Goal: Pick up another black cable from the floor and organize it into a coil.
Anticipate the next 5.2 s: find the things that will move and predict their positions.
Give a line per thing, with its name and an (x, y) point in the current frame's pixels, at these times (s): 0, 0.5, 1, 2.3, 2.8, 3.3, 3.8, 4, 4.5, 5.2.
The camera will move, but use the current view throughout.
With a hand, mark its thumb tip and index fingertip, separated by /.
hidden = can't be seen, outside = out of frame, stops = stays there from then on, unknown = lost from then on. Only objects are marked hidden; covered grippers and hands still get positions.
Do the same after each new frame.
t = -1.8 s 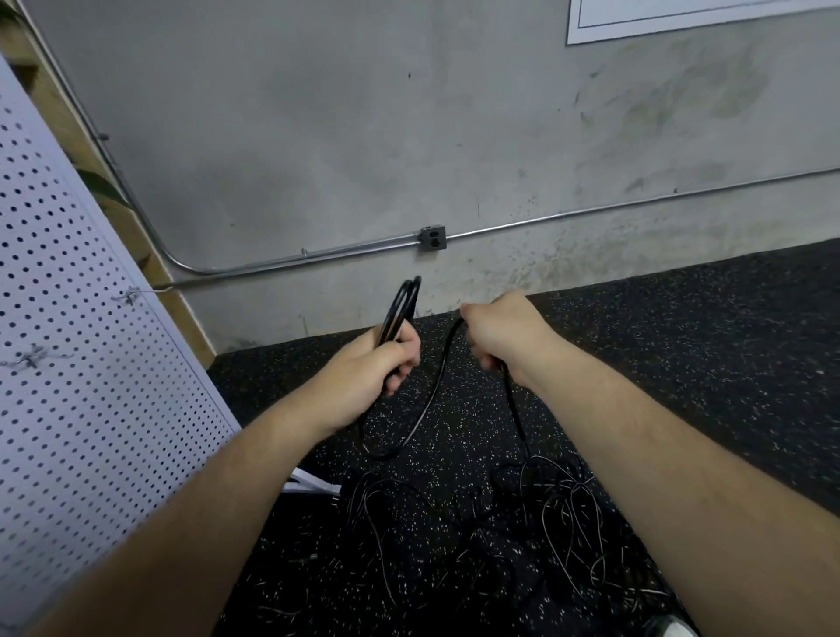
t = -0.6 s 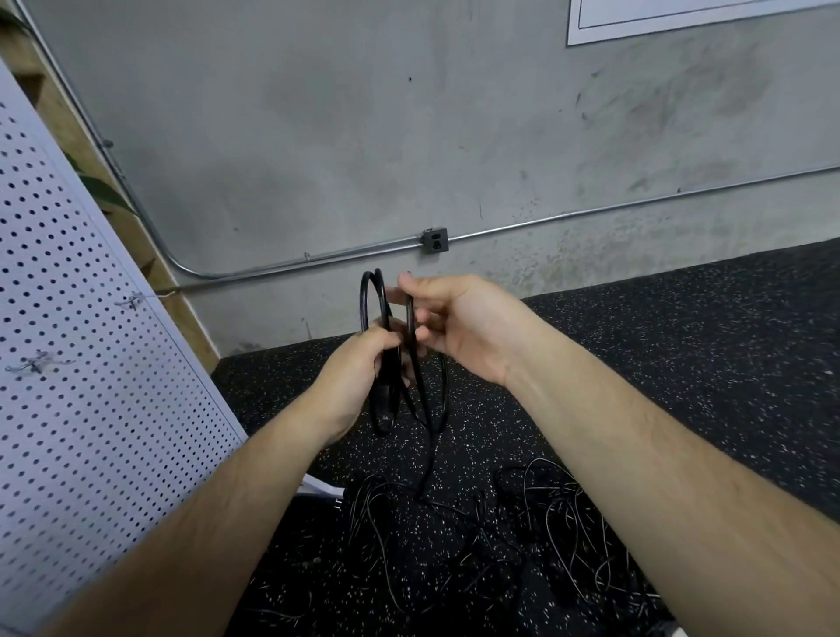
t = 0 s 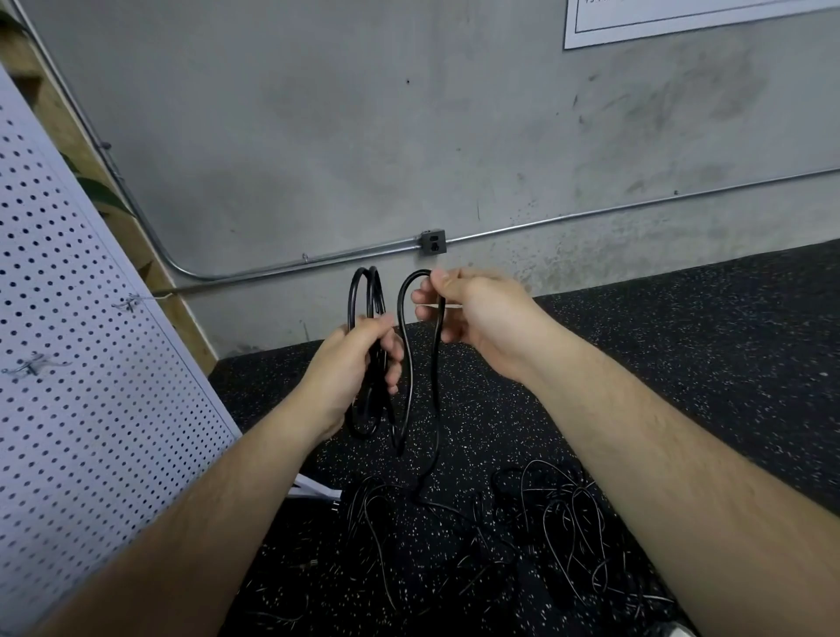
black power cable: (379, 361) (389, 349) (397, 355) (400, 376) (437, 333) (454, 340) (463, 356) (447, 368) (367, 305) (306, 297)
left hand: (396, 316)/(392, 348) (408, 325)/(428, 333) (410, 305)/(437, 345) (410, 405)/(416, 410) (426, 376)/(433, 375) (413, 319)/(436, 329) (469, 401)/(445, 408) (428, 341)/(452, 368) (359, 272)/(372, 288) (326, 328)/(292, 292)
right hand: (431, 277)/(421, 288) (437, 279)/(428, 294) (404, 291)/(394, 294) (407, 318)/(393, 304) (472, 275)/(483, 265) (483, 296)/(496, 282) (483, 306)/(485, 277) (463, 308)/(470, 282) (437, 413)/(400, 358) (402, 373)/(433, 410)

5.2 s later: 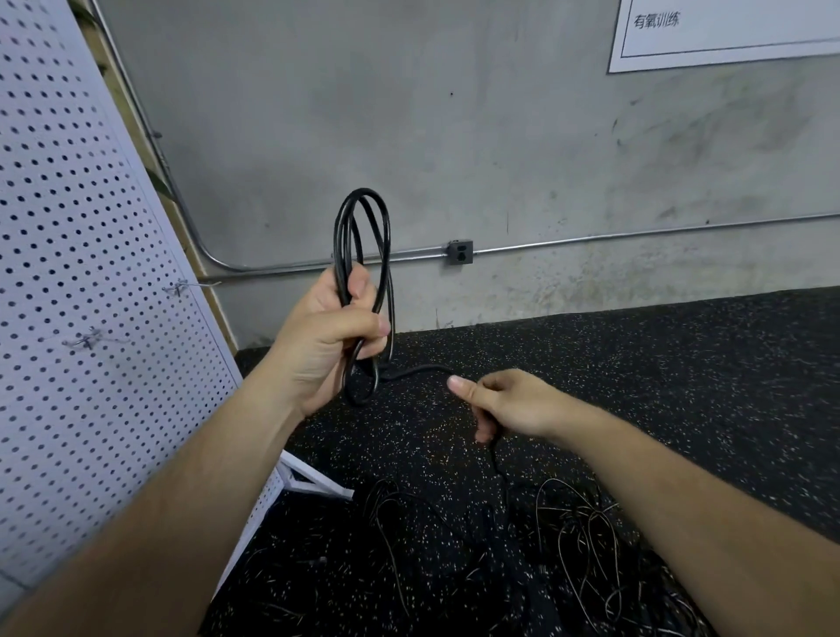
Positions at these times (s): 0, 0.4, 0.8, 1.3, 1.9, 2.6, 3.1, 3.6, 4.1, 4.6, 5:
black power cable: (365, 297) (325, 281) (404, 310) (452, 324) (472, 354) (481, 355) (387, 295) (332, 296) (425, 316) (464, 337) (467, 343)
left hand: (387, 329)/(359, 292) (358, 309)/(329, 277) (429, 347)/(408, 333) (483, 344)/(481, 348) (464, 356)/(438, 368) (480, 330)/(487, 368) (360, 258)/(373, 295) (315, 265)/(323, 301) (440, 304)/(441, 333) (461, 316)/(455, 348) (444, 302)/(443, 343)
right hand: (447, 380)/(473, 418) (505, 385)/(526, 425) (513, 280)/(502, 278) (474, 263)/(466, 255) (476, 308)/(483, 319) (494, 300)/(503, 273) (460, 438)/(439, 419) (506, 389)/(516, 410) (478, 264)/(459, 263) (500, 221)/(500, 254) (455, 313)/(442, 316)

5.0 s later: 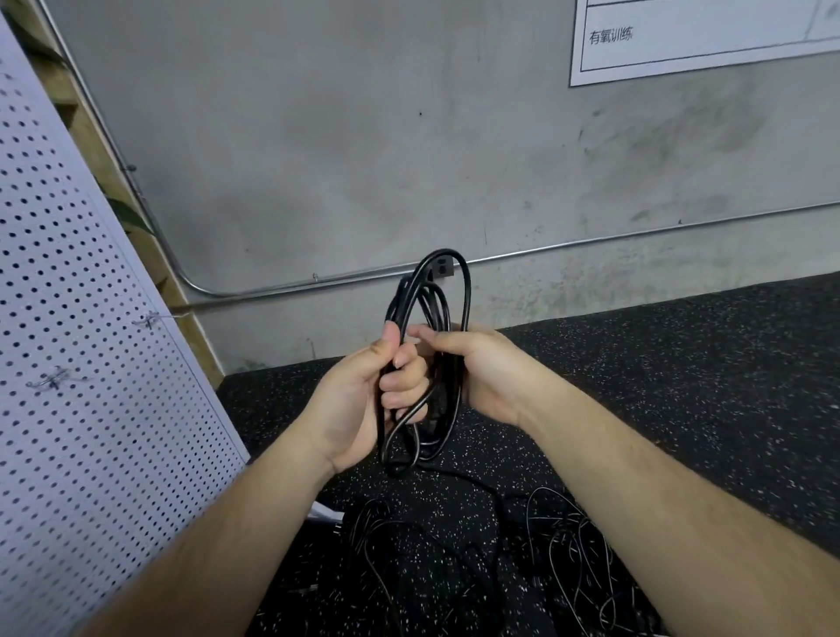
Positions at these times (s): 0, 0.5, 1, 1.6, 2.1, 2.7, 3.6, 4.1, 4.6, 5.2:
black power cable: (425, 361) (409, 349) (404, 350) (329, 314) (300, 323) (407, 349) (399, 360) (413, 337) (403, 332) (403, 343)
left hand: (398, 323)/(398, 364) (358, 323)/(369, 346) (367, 319)/(380, 347) (272, 294)/(289, 320) (286, 319)/(305, 343) (391, 328)/(408, 359) (361, 330)/(364, 359) (363, 313)/(382, 342) (348, 307)/(371, 332) (394, 347)/(391, 337)
right hand: (414, 331)/(403, 335) (462, 271)/(431, 316) (422, 308)/(420, 331) (395, 477)/(386, 458) (421, 357)/(418, 374) (410, 270)/(417, 272) (403, 323)/(414, 338) (405, 305)/(434, 295) (433, 306)/(409, 287) (424, 311)/(405, 293)

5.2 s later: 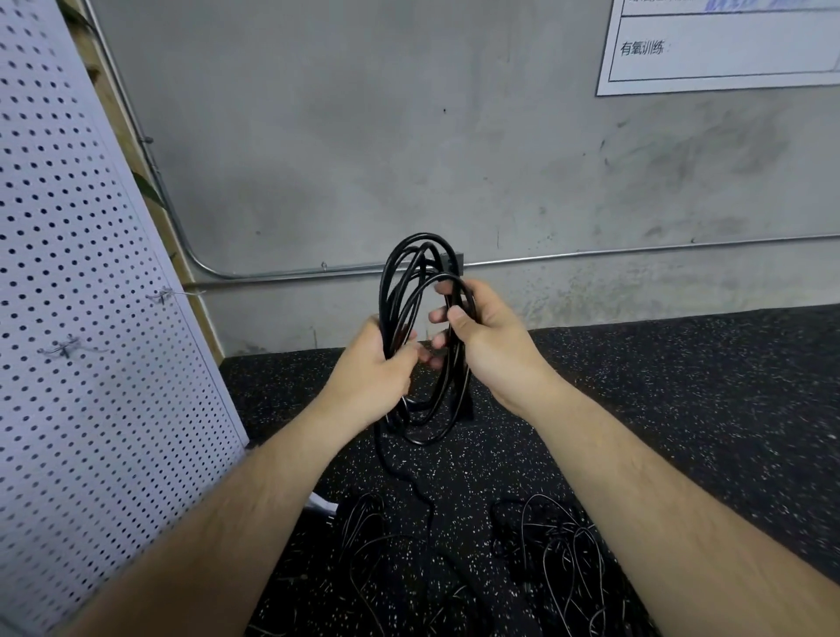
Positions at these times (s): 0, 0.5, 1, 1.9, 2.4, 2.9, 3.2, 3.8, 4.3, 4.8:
black power cable: (427, 339) (430, 356) (440, 343) (448, 338) (384, 311) (345, 322) (391, 343) (430, 356) (424, 358) (436, 347)
left hand: (417, 342)/(415, 332) (431, 326)/(444, 311) (431, 330)/(430, 330) (397, 292)/(422, 331) (334, 267)/(360, 301) (299, 277)/(323, 314) (368, 312)/(382, 345) (419, 325)/(415, 351) (396, 315)/(393, 341) (408, 322)/(420, 349)
right hand: (451, 309)/(434, 289) (405, 307)/(419, 325) (425, 301)/(433, 310) (464, 292)/(476, 298) (423, 495)/(397, 442) (444, 407)/(457, 434) (480, 316)/(482, 322) (455, 274)/(461, 276) (449, 315)/(445, 320) (466, 258)/(452, 299)

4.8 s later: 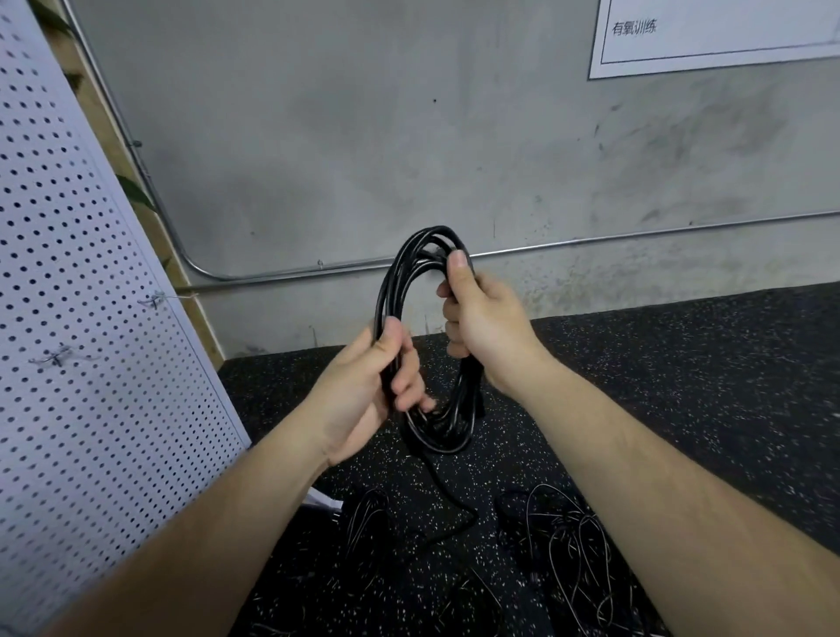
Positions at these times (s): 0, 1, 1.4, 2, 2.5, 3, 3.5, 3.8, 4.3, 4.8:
black power cable: (429, 341) (345, 306) (420, 329) (361, 289) (310, 288) (437, 349) (430, 341) (415, 339) (436, 335) (430, 363)
left hand: (399, 317)/(413, 344) (318, 284)/(326, 308) (415, 325)/(418, 334) (350, 285)/(358, 301) (299, 281)/(304, 289) (426, 326)/(433, 344) (404, 309)/(403, 353) (382, 302)/(394, 346) (403, 307)/(391, 336) (403, 328)/(410, 355)
right hand: (456, 249)/(444, 291) (450, 401)/(458, 420) (461, 298)/(450, 285) (496, 284)/(476, 276) (542, 344)/(554, 372) (442, 288)/(452, 282) (412, 332)/(413, 339) (419, 335)/(419, 333) (478, 254)/(470, 310) (391, 326)/(463, 290)

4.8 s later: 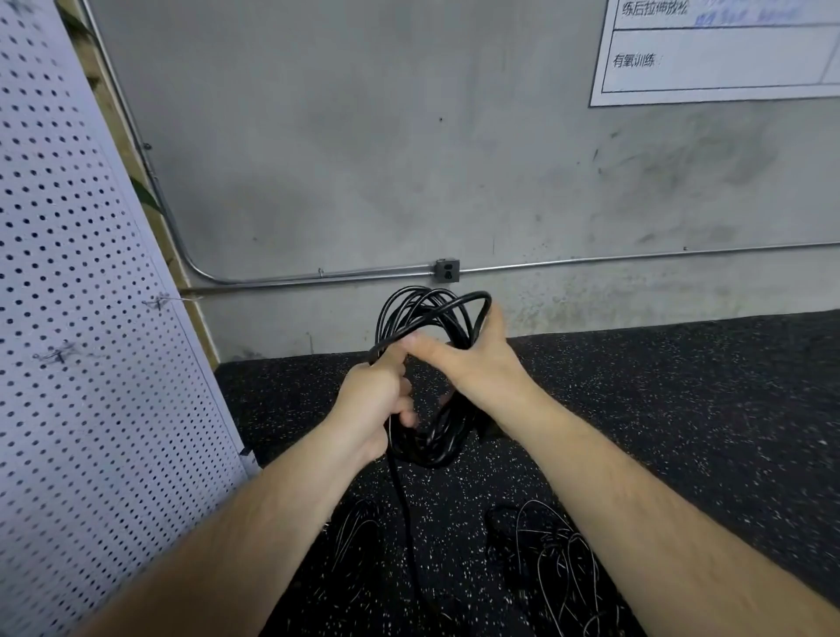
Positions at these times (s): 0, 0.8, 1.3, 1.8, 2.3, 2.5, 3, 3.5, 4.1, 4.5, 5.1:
black power cable: (430, 374) (454, 382) (443, 373) (435, 372) (437, 374) (436, 366) (367, 311) (314, 330) (330, 338) (396, 358) (404, 364)
left hand: (405, 339)/(410, 366) (421, 325)/(436, 370) (442, 362)/(438, 357) (433, 352)/(437, 321) (424, 338)/(442, 358) (416, 327)/(431, 357) (331, 279)/(355, 305) (277, 299)/(300, 326) (309, 311)/(327, 334) (381, 329)/(397, 348) (396, 332)/(417, 331)
right hand: (397, 338)/(464, 305) (444, 292)/(472, 319) (430, 305)/(455, 292) (429, 306)/(445, 284) (424, 311)/(450, 273) (434, 309)/(460, 266) (394, 516)/(379, 482) (417, 424)/(431, 442) (469, 377)/(460, 383) (412, 326)/(409, 309) (404, 335)/(403, 317)

